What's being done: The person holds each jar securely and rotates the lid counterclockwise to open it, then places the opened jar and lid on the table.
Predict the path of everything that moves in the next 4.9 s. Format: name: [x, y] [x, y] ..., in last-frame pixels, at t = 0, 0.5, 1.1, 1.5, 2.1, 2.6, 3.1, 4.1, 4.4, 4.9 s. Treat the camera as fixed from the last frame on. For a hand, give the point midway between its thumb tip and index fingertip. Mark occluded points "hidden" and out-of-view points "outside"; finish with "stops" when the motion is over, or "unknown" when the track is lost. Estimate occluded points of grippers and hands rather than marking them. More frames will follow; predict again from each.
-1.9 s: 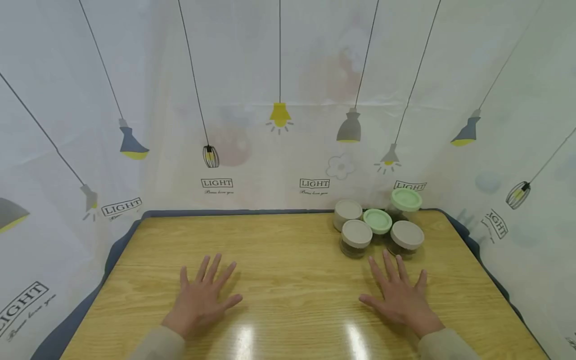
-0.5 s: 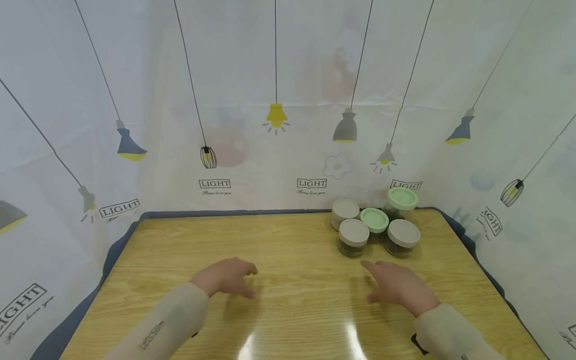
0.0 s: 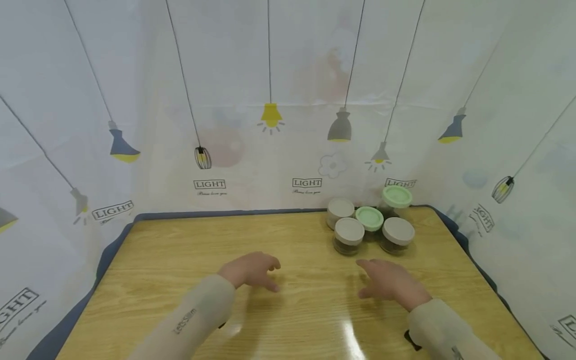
glass jar with dark contents: [347, 245] [347, 245] [347, 245] [347, 245] [346, 243] [346, 247] [339, 250] [300, 284] [299, 287] [300, 290]
beige jar lid: [349, 230] [349, 230] [349, 230] [349, 230] [348, 230] [347, 233] [340, 237] [295, 271] [296, 274] [296, 277]
left hand: [280, 274] [298, 270] [303, 274] [302, 275] [299, 278] [296, 276] [294, 265] [299, 268] [302, 274] [301, 278]
right hand: [355, 274] [354, 266] [352, 246] [351, 240] [348, 236] [344, 236] [337, 239] [292, 270] [291, 271] [290, 275]

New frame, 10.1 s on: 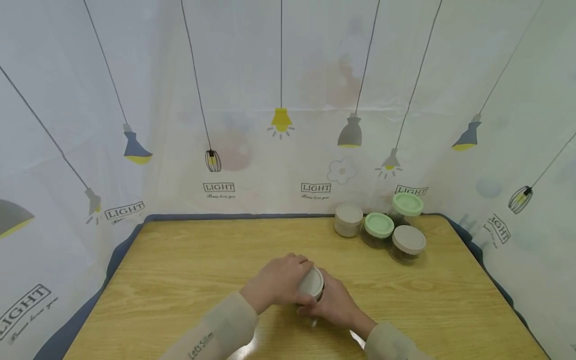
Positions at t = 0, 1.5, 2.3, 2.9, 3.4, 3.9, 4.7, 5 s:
glass jar with dark contents: [311, 298] [310, 298] [310, 299] [309, 298] [308, 296] [305, 293] [291, 293] [285, 292]
beige jar lid: [310, 283] [309, 283] [308, 285] [307, 282] [306, 277] [301, 271] [259, 264] [242, 269]
left hand: [314, 279] [315, 278] [312, 279] [311, 277] [312, 272] [305, 265] [269, 258] [251, 263]
right hand: [302, 283] [301, 282] [301, 283] [300, 282] [300, 280] [299, 280] [288, 284] [281, 284]

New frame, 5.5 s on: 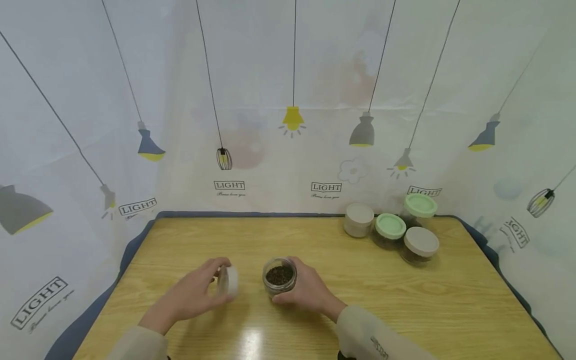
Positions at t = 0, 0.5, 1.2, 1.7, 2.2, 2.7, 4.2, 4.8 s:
glass jar with dark contents: [280, 279] [263, 270] [250, 266] [241, 266] [235, 259] [226, 258] [220, 262] [220, 262]
beige jar lid: [229, 283] [216, 295] [210, 307] [208, 309] [209, 301] [211, 297] stops
left hand: [237, 273] [223, 284] [218, 297] [216, 301] [217, 292] [218, 290] [215, 295] [212, 291]
right hand: [278, 274] [263, 264] [251, 260] [243, 260] [235, 254] [228, 254] [230, 255] [247, 248]

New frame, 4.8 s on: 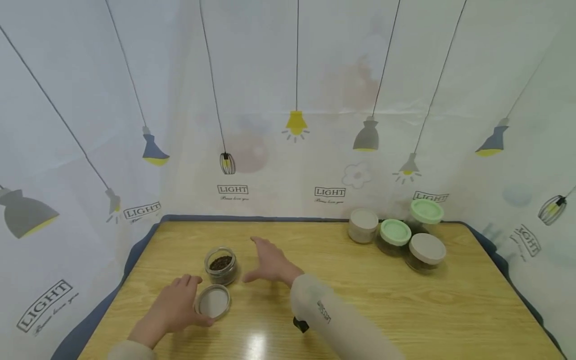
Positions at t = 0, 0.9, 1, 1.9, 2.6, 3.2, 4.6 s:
beige jar lid: [364, 219] [364, 219] [364, 219] [364, 219] [364, 219] [360, 217] [353, 218]
left hand: [213, 296] [273, 286] [281, 284] [312, 274] [307, 276] [302, 277] [303, 274]
right hand: [250, 253] [310, 248] [317, 249] [358, 246] [359, 236] [357, 228] [351, 223]

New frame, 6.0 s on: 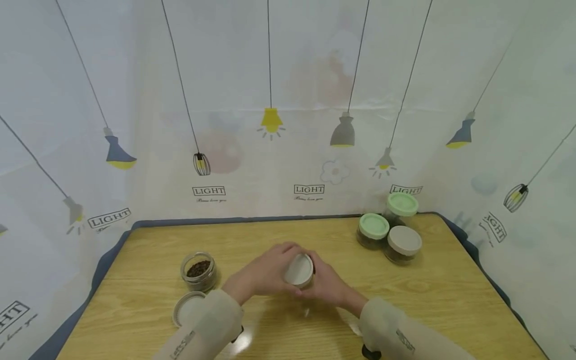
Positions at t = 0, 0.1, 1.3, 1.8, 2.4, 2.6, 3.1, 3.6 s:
glass jar with pale contents: [302, 283] [302, 285] [303, 295] [301, 302] stops
beige jar lid: [298, 269] [298, 271] [297, 283] [297, 289] [297, 290] [298, 290] [300, 284] [300, 289]
left hand: [304, 267] [304, 269] [305, 283] [305, 286] [302, 287] [302, 284] [303, 278] [307, 286]
right hand: [295, 266] [295, 268] [293, 281] stops

